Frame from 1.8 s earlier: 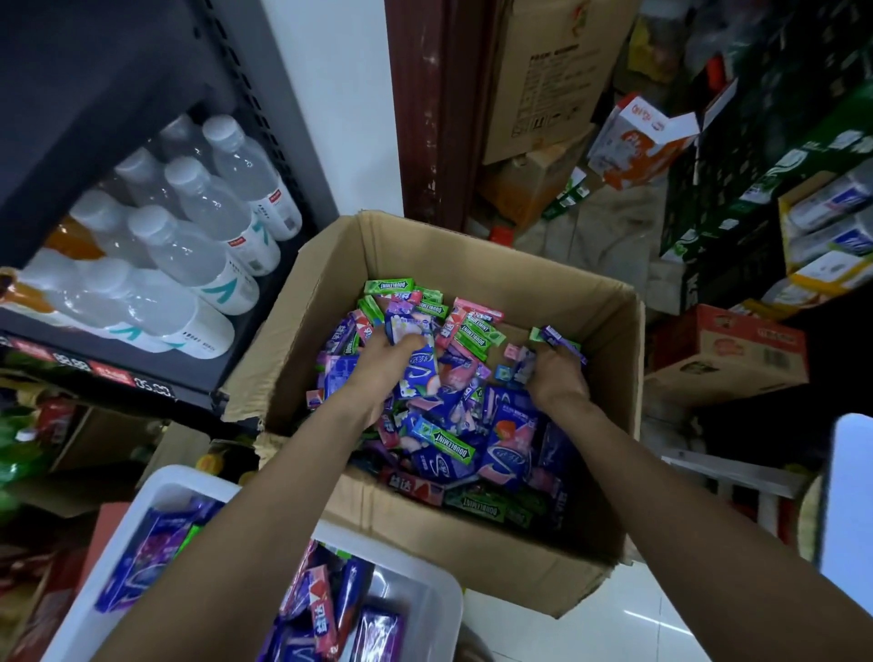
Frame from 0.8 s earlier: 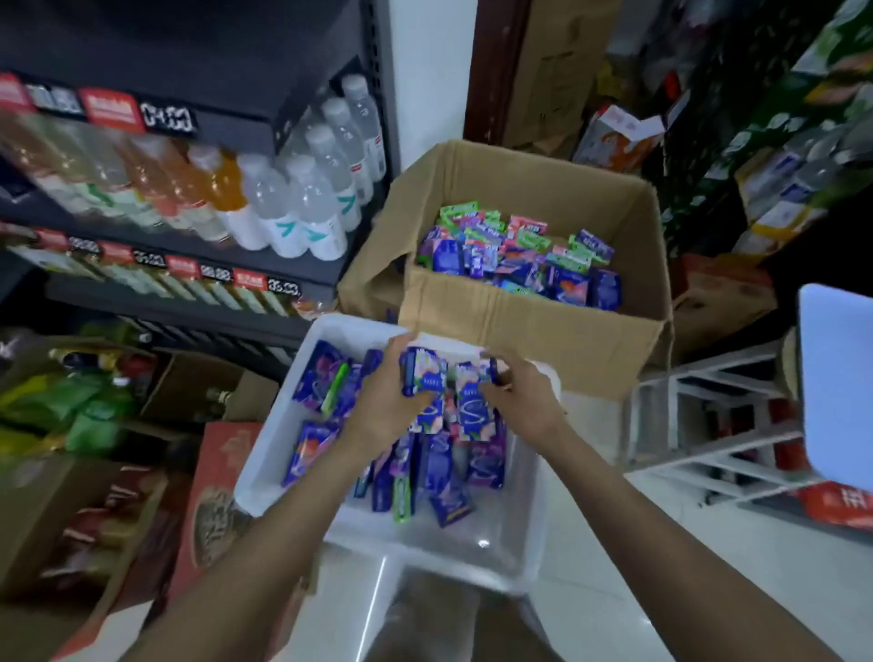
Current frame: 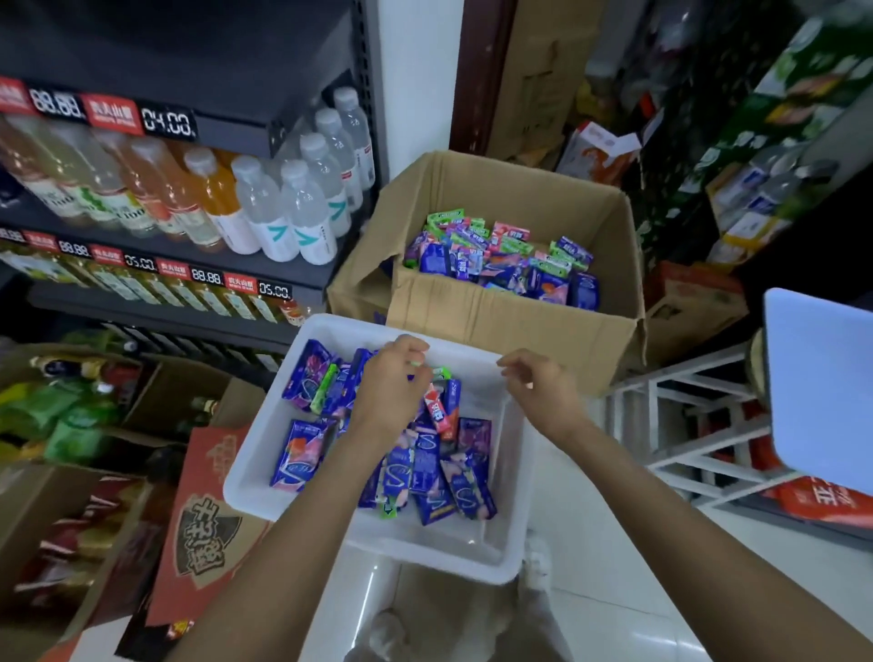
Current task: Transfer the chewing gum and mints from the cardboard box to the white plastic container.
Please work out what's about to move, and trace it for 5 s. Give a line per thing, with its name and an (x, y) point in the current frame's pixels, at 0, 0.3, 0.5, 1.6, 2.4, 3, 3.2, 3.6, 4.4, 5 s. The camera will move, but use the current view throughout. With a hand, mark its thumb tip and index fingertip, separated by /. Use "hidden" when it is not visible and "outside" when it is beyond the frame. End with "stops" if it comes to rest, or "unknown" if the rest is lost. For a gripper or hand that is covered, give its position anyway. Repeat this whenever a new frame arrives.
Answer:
blue gum pack: (434, 258) (434, 258) (434, 258) (467, 224) (392, 376) hidden hidden hidden hidden hidden
blue gum pack: hidden hidden hidden (500, 234) (442, 379) (481, 413) stops
bunch of blue, purple and green gum packs: hidden hidden hidden hidden hidden hidden hidden hidden (511, 253) (518, 205)
left hand: (424, 362)/(426, 345) (480, 251)/(477, 238) (493, 253)/(472, 240) (480, 235)/(437, 219) (408, 398)/(369, 362) (439, 320)/(436, 304) (467, 248)/(463, 233) (486, 279)/(462, 246) (478, 282)/(460, 253) (517, 208)/(494, 237)
right hand: (512, 375)/(500, 363) (545, 252)/(529, 249) (529, 241)/(517, 221) (507, 216)/(505, 221) (452, 369)/(444, 341) (526, 309)/(507, 298) (552, 247)/(538, 232) (505, 277)/(497, 249) (509, 282)/(506, 257) (508, 233)/(500, 238)

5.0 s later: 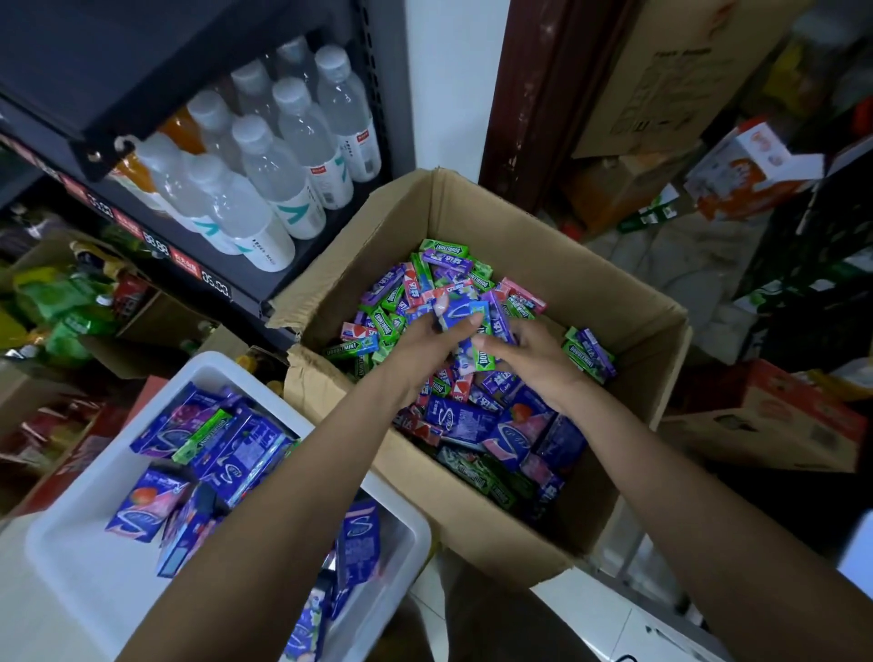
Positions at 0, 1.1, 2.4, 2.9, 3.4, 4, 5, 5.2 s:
bunch of blue, purple and green gum packs: (467, 328) (449, 349) (275, 454) (273, 563) (269, 648) stops
blue peach gum pack: hidden (522, 401) (342, 434) (328, 565) (335, 617) stops
blue gum pack: hidden hidden hidden hidden hidden (458, 311) (456, 324) (445, 333)
blue gum pack: hidden hidden hidden hidden hidden (530, 396) (528, 404) (506, 374)
left hand: (489, 309)/(467, 320) (464, 340)/(442, 330) (271, 452)/(264, 459) (255, 600)/(261, 540) (284, 460)/(299, 440) (449, 331)/(443, 288) (455, 327)/(451, 311) (441, 334)/(455, 321)
right hand: (470, 335)/(464, 333) (508, 426)/(513, 369) (340, 441)/(344, 427) (317, 586)/(325, 541) (396, 469)/(383, 442) (489, 332)/(494, 288) (513, 399)/(521, 377) (494, 354)/(509, 344)

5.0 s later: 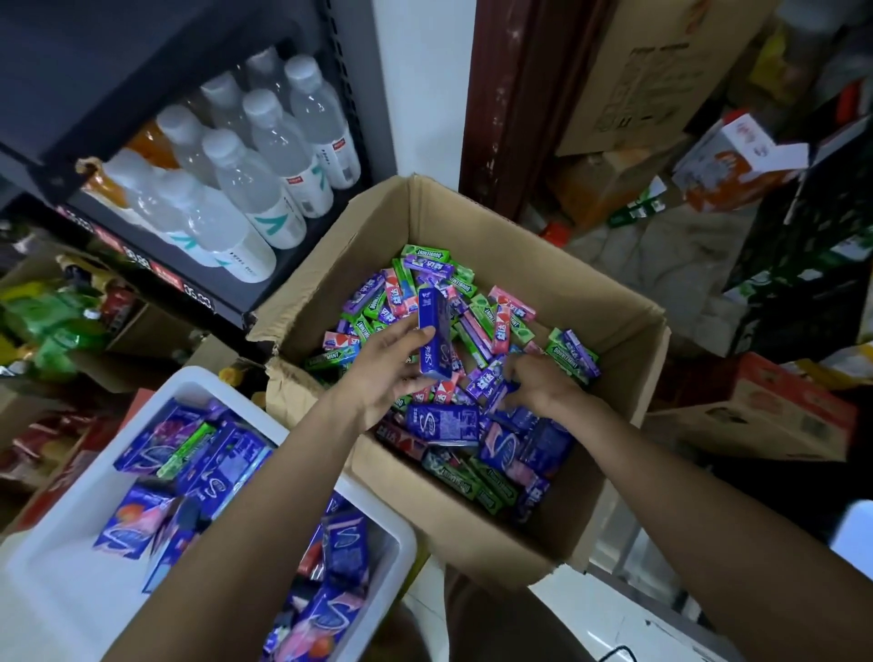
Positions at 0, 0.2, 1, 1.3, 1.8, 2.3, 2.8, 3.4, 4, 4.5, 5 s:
blue gum pack: (434, 332) (420, 342) (224, 594) (237, 584) hidden hidden hidden hidden hidden hidden hidden
blue gum pack: (513, 407) (488, 378) (326, 556) (338, 540) (338, 540) hidden hidden hidden hidden hidden hidden
blue gum pack: (442, 423) (442, 423) (442, 423) (442, 423) (442, 423) (462, 407) (463, 362) (453, 377) (336, 378) (256, 576) (278, 576)
blue gum pack: hidden hidden hidden hidden hidden hidden hidden (535, 441) (414, 373) (323, 559) (356, 574)
left hand: (433, 335)/(430, 318) (416, 343)/(431, 329) (229, 620)/(211, 555) (235, 598)/(234, 546) (403, 382)/(407, 352) (448, 423)/(455, 365) (458, 369)/(445, 342) (464, 370)/(450, 356) (336, 370)/(313, 329) (255, 575)/(244, 517) (255, 539)/(259, 498)
right hand: (496, 402)/(504, 380) (473, 360)/(489, 349) (303, 565)/(305, 544) (331, 576)/(330, 536) (484, 389)/(482, 365) (484, 404)/(481, 348) (514, 424)/(527, 355) (514, 425)/(518, 393) (398, 341)/(394, 323) (309, 545)/(308, 518) (346, 546)/(334, 517)

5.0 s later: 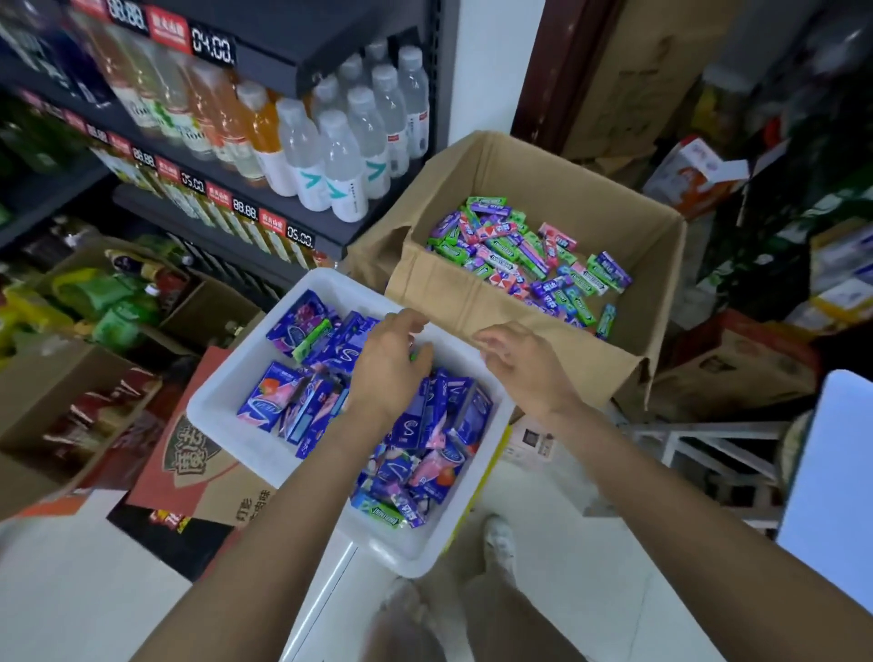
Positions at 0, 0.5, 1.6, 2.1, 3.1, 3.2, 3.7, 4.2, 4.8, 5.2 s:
left hand: (426, 339)/(424, 315) (462, 257)/(411, 210) (444, 246)/(412, 209) (445, 247)/(412, 211) (446, 243)/(418, 207) (447, 244)/(418, 206) (447, 244)/(419, 205) (447, 245)/(418, 205) (466, 159)/(469, 184) (479, 181)/(506, 190)
right hand: (489, 350)/(474, 336) (490, 250)/(483, 226) (449, 286)/(426, 241) (454, 263)/(453, 252) (449, 287)/(426, 261) (455, 286)/(426, 262) (453, 294)/(450, 299) (452, 291)/(432, 273) (481, 195)/(483, 189) (494, 202)/(500, 201)

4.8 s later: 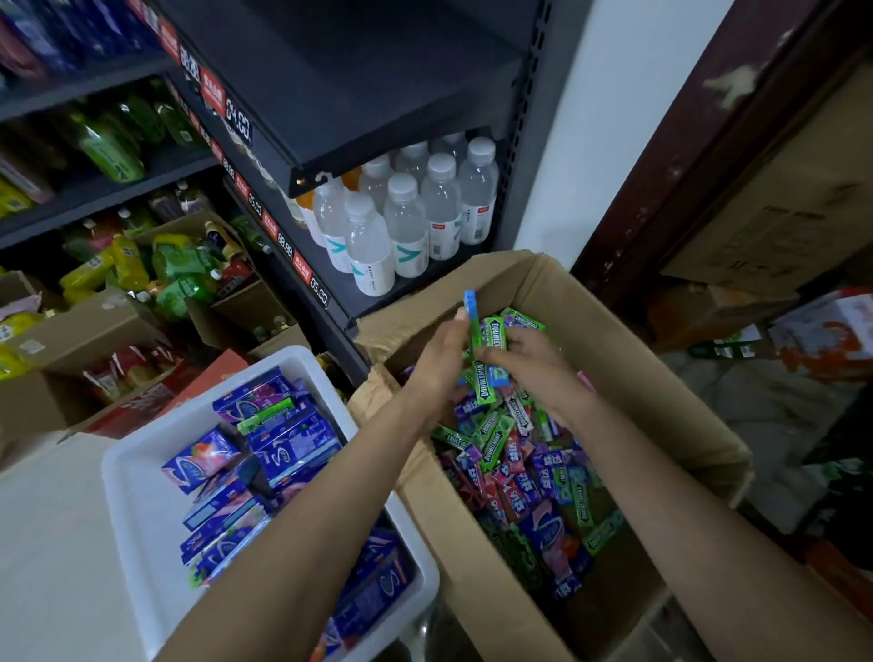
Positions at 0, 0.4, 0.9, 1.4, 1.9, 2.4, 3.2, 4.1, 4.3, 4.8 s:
bunch of green and blue gum sticks: (486, 348) (483, 358) (458, 379) (454, 379) (370, 377) (275, 427) (248, 435) stops
green Doublemint gum sticks: hidden hidden hidden (498, 437) (447, 371) (302, 460) (293, 435) stops
left hand: (467, 304)/(477, 321) (482, 329)/(511, 349) (475, 359)/(479, 361) (472, 358)/(478, 359) (381, 368)/(391, 369) (243, 446)/(253, 408) (436, 378)/(447, 368) (497, 411)/(475, 374) (483, 401)/(462, 376) (486, 397)/(459, 378)
right hand: (472, 350)/(472, 347) (487, 362)/(498, 360) (487, 418)/(505, 407) (500, 419)/(511, 404) (463, 358)/(472, 346) (308, 449)/(318, 431) (523, 412)/(508, 399) (536, 426)/(562, 393) (531, 421)/(563, 402) (539, 412)/(558, 404)

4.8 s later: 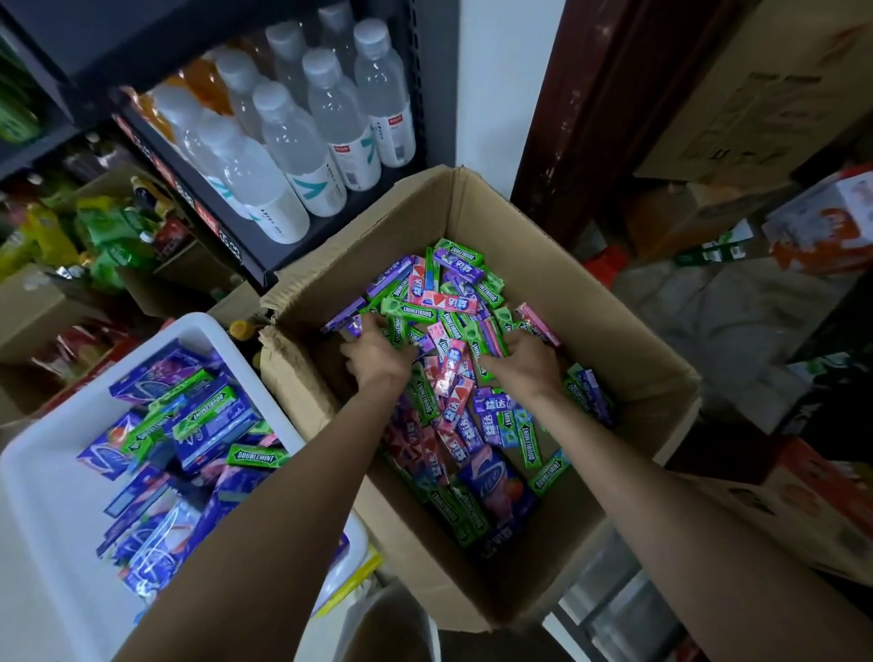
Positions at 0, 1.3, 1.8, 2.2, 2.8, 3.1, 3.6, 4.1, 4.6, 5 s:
bunch of green and pink gum sticks: (453, 338) (472, 322) (259, 328) (131, 420) (151, 428) (160, 432) stops
left hand: (417, 345)/(386, 327) (468, 319)/(454, 307) (227, 339)/(224, 332) (92, 429)/(90, 426) (104, 419)/(117, 396) (315, 368)/(328, 349) (443, 347)/(408, 316) (451, 354)/(422, 322) (408, 352)/(386, 336) (418, 337)/(400, 336)
right hand: (475, 356)/(500, 343) (473, 335)/(461, 329) (249, 357)/(239, 326) (108, 450)/(113, 434) (206, 426)/(194, 403) (406, 364)/(395, 344) (480, 329)/(467, 273) (459, 337)/(468, 306) (458, 349)/(486, 321) (469, 340)/(482, 327)

